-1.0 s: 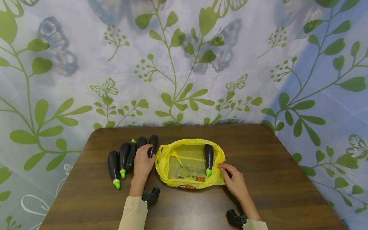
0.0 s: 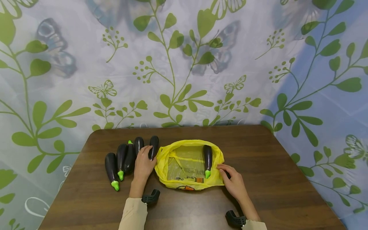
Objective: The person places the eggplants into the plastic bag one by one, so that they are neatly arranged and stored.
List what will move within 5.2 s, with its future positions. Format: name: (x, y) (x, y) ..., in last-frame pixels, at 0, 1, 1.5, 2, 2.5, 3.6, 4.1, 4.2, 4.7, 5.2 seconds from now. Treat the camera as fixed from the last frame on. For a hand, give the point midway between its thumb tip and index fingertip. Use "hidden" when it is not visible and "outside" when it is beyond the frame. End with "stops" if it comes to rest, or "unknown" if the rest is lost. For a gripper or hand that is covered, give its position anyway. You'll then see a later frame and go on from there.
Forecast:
dark purple eggplant with green stem: (154, 147) (154, 147) (155, 147) (155, 146) (155, 145) (156, 140) (156, 138) (157, 138) (159, 137) (161, 137)
left hand: (156, 152) (156, 152) (157, 153) (156, 151) (155, 150) (156, 146) (157, 144) (157, 144) (159, 143) (160, 143)

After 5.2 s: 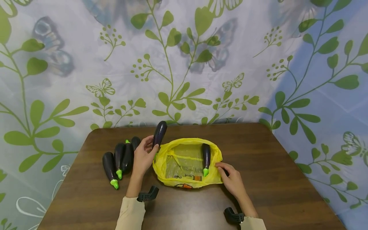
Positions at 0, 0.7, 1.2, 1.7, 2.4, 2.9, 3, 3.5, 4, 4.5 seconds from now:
dark purple eggplant with green stem: (159, 135) (163, 136) (164, 137) (169, 138) (172, 141) (175, 143) (176, 143) (178, 145) (181, 148) (184, 152)
left hand: (158, 141) (162, 141) (164, 141) (168, 143) (171, 145) (175, 147) (175, 147) (178, 148) (180, 150) (185, 153)

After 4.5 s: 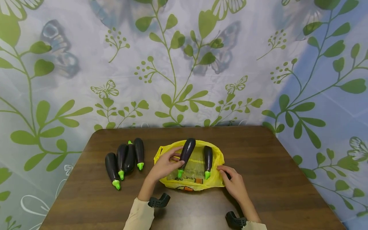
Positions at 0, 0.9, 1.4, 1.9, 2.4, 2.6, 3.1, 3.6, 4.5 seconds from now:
dark purple eggplant with green stem: (186, 154) (192, 160) (193, 161) (193, 160) (193, 160) (194, 160) (195, 161) stops
left hand: (187, 155) (193, 161) (193, 161) (193, 161) (194, 162) (194, 162) (195, 163) stops

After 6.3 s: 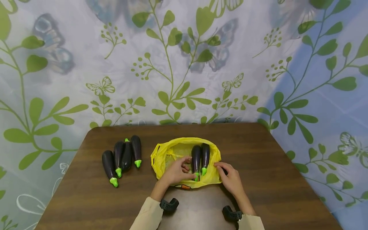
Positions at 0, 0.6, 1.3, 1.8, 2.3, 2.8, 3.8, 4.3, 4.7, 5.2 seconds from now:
left hand: (197, 168) (196, 166) (196, 166) (196, 167) (197, 167) (196, 166) (197, 156) (193, 158) (187, 157) (184, 157)

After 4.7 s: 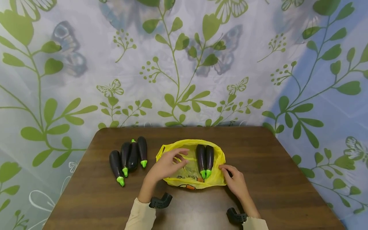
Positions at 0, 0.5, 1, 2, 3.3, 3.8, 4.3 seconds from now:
left hand: (192, 158) (189, 157) (183, 155) (175, 152) (157, 147) (152, 146) (150, 147)

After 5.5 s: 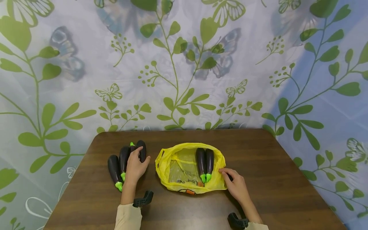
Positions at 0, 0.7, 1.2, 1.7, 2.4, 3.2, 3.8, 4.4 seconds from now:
dark purple eggplant with green stem: (142, 152) (142, 152) (147, 152) (149, 153) (150, 155) (151, 154) (152, 154) (153, 152)

